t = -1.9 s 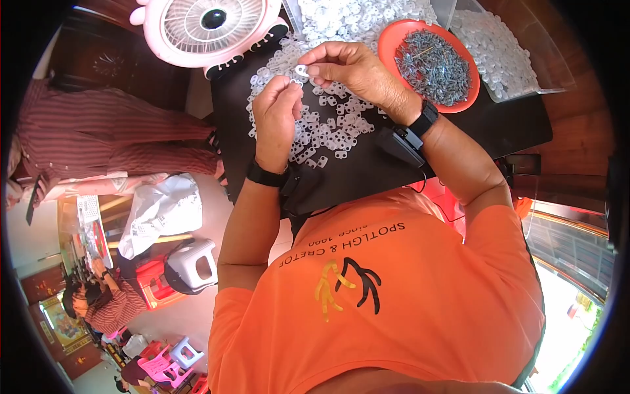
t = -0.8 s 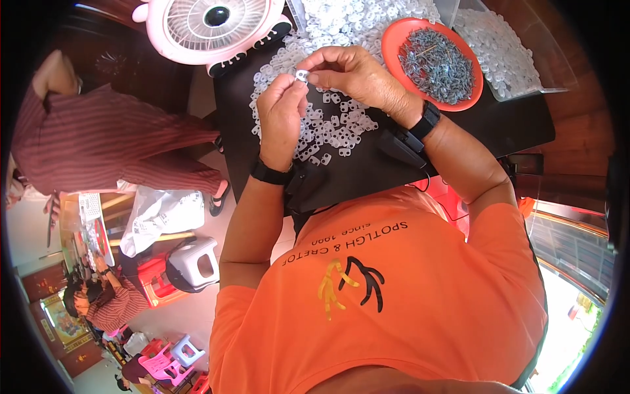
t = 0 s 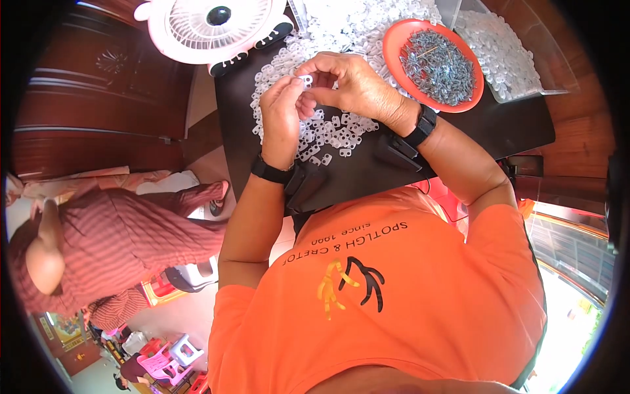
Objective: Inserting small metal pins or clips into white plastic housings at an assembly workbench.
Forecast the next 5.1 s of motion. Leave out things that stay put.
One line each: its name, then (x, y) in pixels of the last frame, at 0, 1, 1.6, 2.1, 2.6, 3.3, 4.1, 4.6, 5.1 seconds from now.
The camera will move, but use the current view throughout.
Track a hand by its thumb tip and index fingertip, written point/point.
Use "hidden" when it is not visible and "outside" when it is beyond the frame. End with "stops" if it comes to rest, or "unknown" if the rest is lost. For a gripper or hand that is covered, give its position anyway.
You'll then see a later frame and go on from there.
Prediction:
left hand: (297, 80)/(311, 87) (295, 82)/(312, 92) (281, 74)/(298, 85) (272, 70)/(288, 80) (272, 68)/(288, 79) (292, 71)/(311, 84) (296, 78)/(307, 83) (314, 86)/(323, 94) (302, 79)/(307, 88)

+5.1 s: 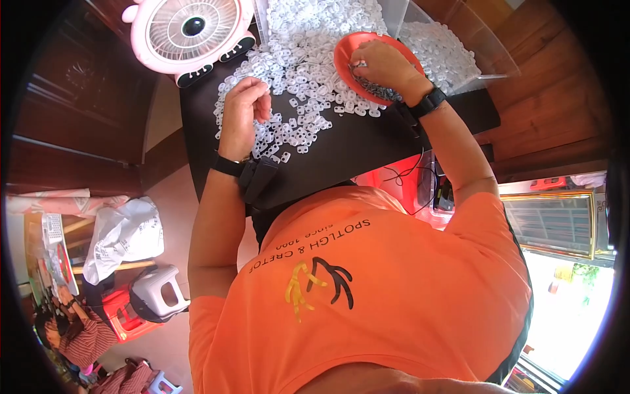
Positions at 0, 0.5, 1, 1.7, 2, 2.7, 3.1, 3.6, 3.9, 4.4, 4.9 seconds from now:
white plastic housing: hidden hidden hidden (264, 83) (267, 85) (265, 85) (266, 85) (266, 86) (267, 87) (266, 87) (228, 79)
left hand: (263, 85)/(267, 94) (259, 84)/(263, 92) (260, 85)/(264, 93) (263, 87)/(265, 94) (263, 86)/(268, 96) (266, 90)/(270, 99) (266, 87)/(269, 95) (265, 88)/(268, 95) (266, 88)/(269, 97) (268, 90)/(271, 99) (227, 80)/(233, 86)
right hand: (358, 67)/(358, 63) (368, 50)/(375, 52) (353, 42)/(361, 43) (274, 71)/(274, 76) (271, 77)/(271, 82) (270, 81)/(274, 82) (270, 76)/(273, 81) (272, 80)/(272, 80) (272, 84)/(274, 83) (273, 85)/(276, 85) (269, 99)/(263, 97)

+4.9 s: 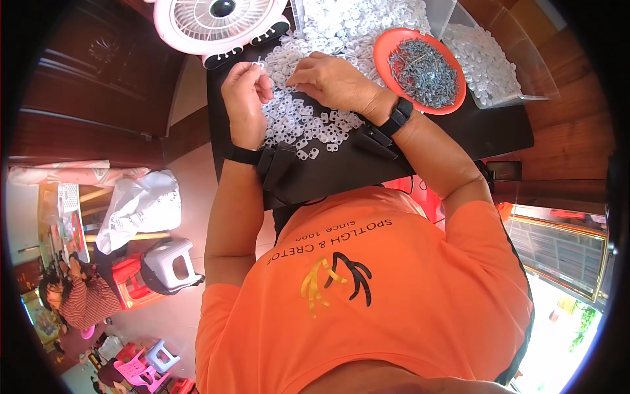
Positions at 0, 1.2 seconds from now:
right hand: (301, 89)/(295, 86) (319, 83)/(310, 76)

